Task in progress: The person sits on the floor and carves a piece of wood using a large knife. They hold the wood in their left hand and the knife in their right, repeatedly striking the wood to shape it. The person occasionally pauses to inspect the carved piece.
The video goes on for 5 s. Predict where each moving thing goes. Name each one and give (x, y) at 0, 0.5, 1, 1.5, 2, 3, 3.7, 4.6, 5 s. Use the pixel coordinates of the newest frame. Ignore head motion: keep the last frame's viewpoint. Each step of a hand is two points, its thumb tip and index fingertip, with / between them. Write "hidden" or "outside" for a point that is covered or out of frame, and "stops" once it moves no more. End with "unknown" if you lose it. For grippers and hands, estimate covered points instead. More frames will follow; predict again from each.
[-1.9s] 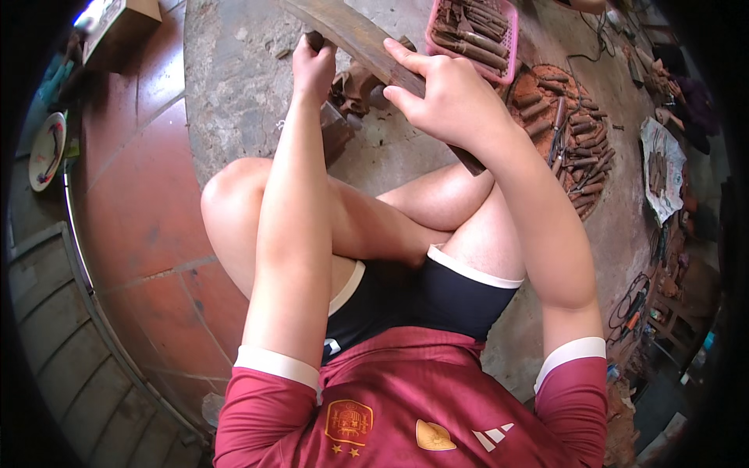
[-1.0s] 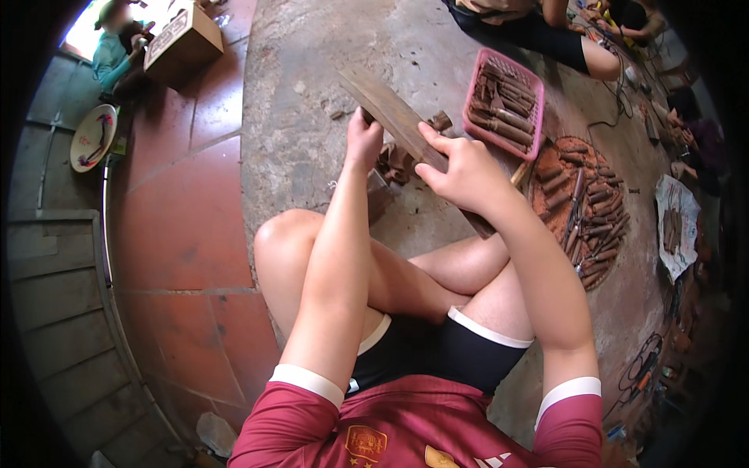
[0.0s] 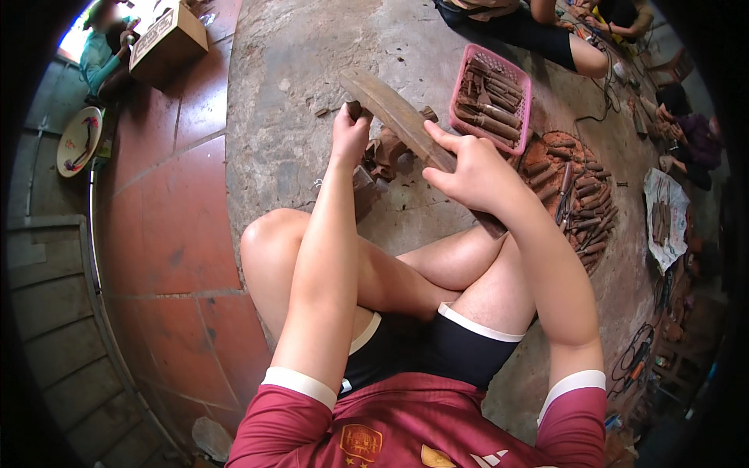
long flat wooden mallet: (419, 138) (392, 113) (387, 127) (399, 125) (472, 205) (459, 201) (443, 181) (408, 160) (384, 146)
wood-handled chisel: (353, 113) (350, 113) (346, 116) (342, 116) (335, 136) (338, 131) (343, 129) (351, 131) (341, 135)
left hand: (372, 105)/(369, 109) (367, 110)/(365, 106) (362, 110)/(362, 101) (357, 108)/(357, 115) (345, 118)/(340, 132) (346, 120)/(340, 120) (360, 124)/(350, 123) stops
right hand: (434, 171)/(428, 121) (417, 168)/(409, 116) (407, 171)/(400, 122) (420, 183)/(421, 129) (468, 241)/(479, 212) (456, 231)/(464, 202) (447, 232)/(460, 189) (424, 214)/(427, 160) (409, 208)/(403, 154)

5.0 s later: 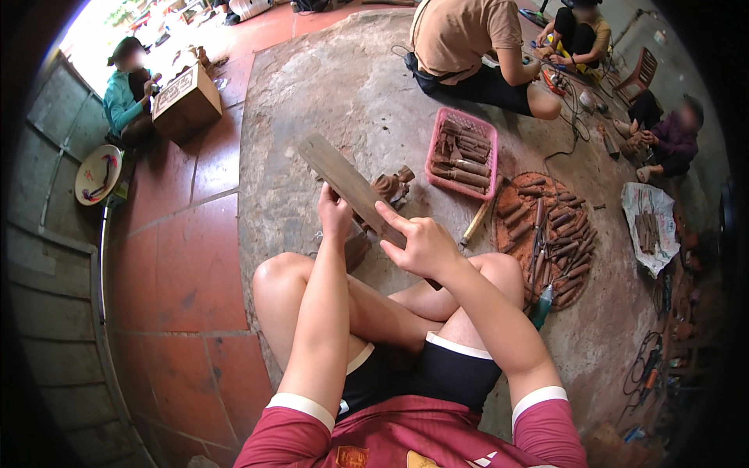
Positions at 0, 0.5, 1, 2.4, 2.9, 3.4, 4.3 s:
long flat wooden mallet: (365, 199) (368, 212) (375, 207) (396, 204) (414, 241) (435, 250) (424, 255)
left hand: (348, 189)/(343, 181) (346, 190)/(343, 182) (350, 189)/(345, 177) (345, 187)/(343, 178) (350, 198)/(353, 188) (341, 200)/(346, 190) (326, 197)/(321, 189)
right hand: (387, 246)/(379, 204) (384, 246)/(374, 206) (391, 245)/(383, 206) (410, 248)/(413, 207) (419, 284)/(430, 251) (433, 281)/(443, 257) (423, 287)/(433, 261)

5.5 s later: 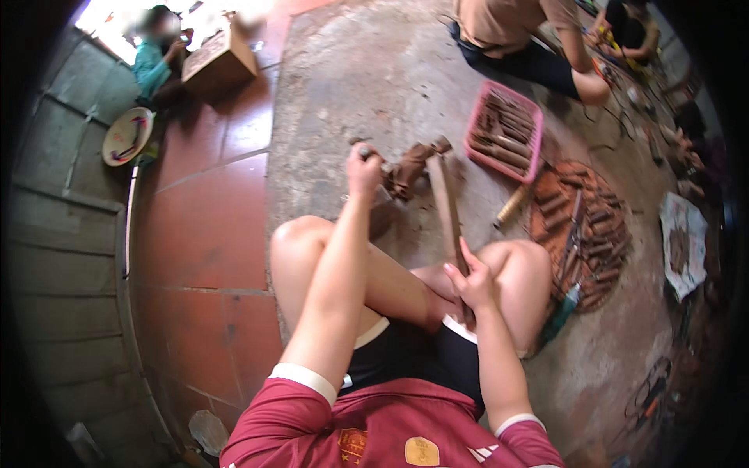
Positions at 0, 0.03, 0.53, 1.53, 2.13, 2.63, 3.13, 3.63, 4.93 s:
wood-handled chisel: (369, 158) (368, 155) (369, 161) (380, 155) (382, 155) (380, 155) (380, 158) (389, 161) (389, 158)
left hand: (380, 157)/(383, 153) (375, 158)/(376, 153) (368, 154)/(362, 145) (385, 158)/(386, 150) (387, 156)/(388, 148) (386, 156)/(387, 147) (384, 160)/(384, 152) (393, 162)/(396, 155) (391, 162)/(394, 154)

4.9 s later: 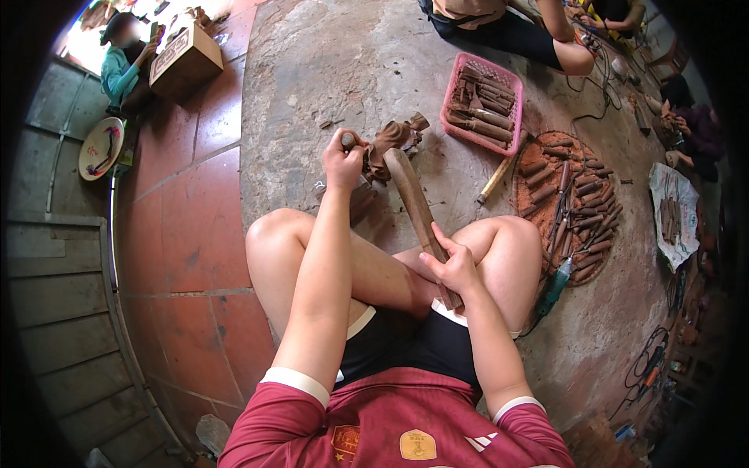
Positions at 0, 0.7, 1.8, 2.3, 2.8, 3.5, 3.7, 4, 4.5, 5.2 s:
wood-handled chisel: (352, 144) (331, 143) (336, 146) (333, 147) (337, 146) (348, 143) (338, 146) (335, 144) (340, 145) (341, 145)
left hand: (355, 147)/(357, 139) (338, 142)/(334, 135) (343, 143)/(339, 139) (336, 144)/(332, 136) (346, 146)/(343, 138) (352, 148)/(352, 140) (348, 147)/(343, 138) stops

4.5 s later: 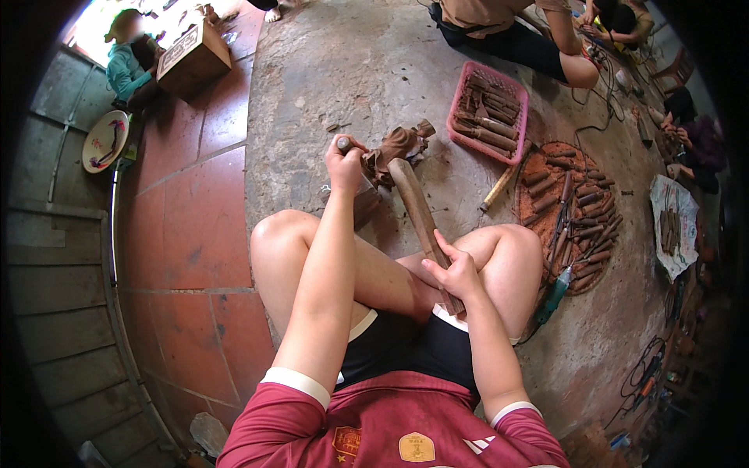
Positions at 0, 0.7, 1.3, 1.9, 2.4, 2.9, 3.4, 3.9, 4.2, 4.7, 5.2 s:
long flat wooden mallet: (421, 220) (422, 223) (422, 223) (420, 224) (425, 221) (432, 221) (430, 221) (426, 222) (424, 222) (446, 218) (461, 219)
wood-handled chisel: (349, 149) (350, 149) (349, 147) (345, 146) (363, 130) (335, 171) (342, 175) (348, 161) (344, 161) (348, 174) (362, 151)
left hand: (358, 151)/(356, 142) (358, 148)/(354, 140) (360, 148)/(354, 141) (358, 147)/(350, 140) (366, 134)/(363, 128) (374, 167)/(356, 160) (369, 178)/(357, 169) (360, 177)/(348, 166) (354, 179)/(350, 171) (366, 189)/(352, 180) (379, 149)/(373, 156)
right hand: (427, 263)/(437, 232) (426, 264)/(437, 231) (427, 264)/(438, 233) (426, 265)/(436, 233) (428, 262)/(439, 232) (432, 258)/(444, 230) (429, 257)/(442, 228) (419, 256)/(434, 225) (416, 257)/(431, 226) (441, 256)/(455, 230) (458, 246)/(466, 222)

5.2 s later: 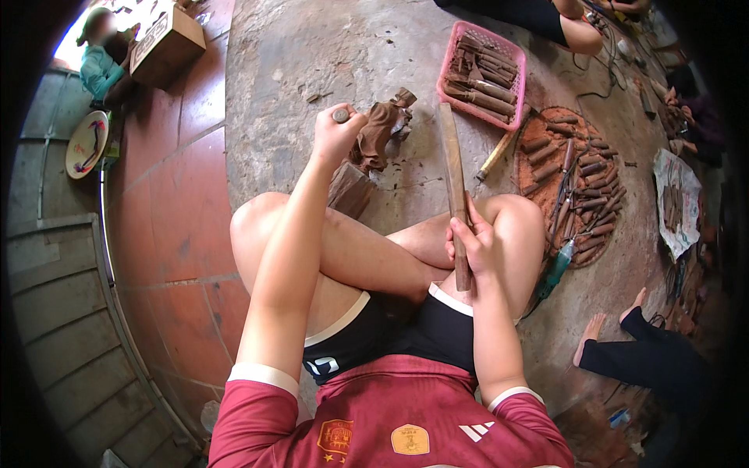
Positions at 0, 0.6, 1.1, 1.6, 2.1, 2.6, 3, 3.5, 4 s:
long flat wooden mallet: (456, 190) (448, 192) (436, 186) (458, 195) (456, 200) (453, 193) (459, 189) (455, 191) (457, 198)
wood-handled chisel: (344, 121) (349, 129) (358, 135) (412, 155) (417, 156) (402, 150) (407, 147) (406, 147) (411, 152)
left hand: (363, 117)/(357, 125) (366, 124)/(361, 136) (377, 120)/(368, 137) (425, 143)/(413, 152) (427, 140)/(414, 148) (411, 135)/(401, 141) (412, 129)/(403, 141) (413, 130)/(405, 141) (419, 132)/(410, 144)
right hand: (454, 220)/(463, 193) (446, 223)/(457, 193) (431, 246)/(447, 200) (452, 260)/(476, 214) (449, 269)/(468, 224) (451, 272)/(465, 226) (450, 270)/(463, 227) (451, 262)/(465, 221) (454, 273)/(471, 229)

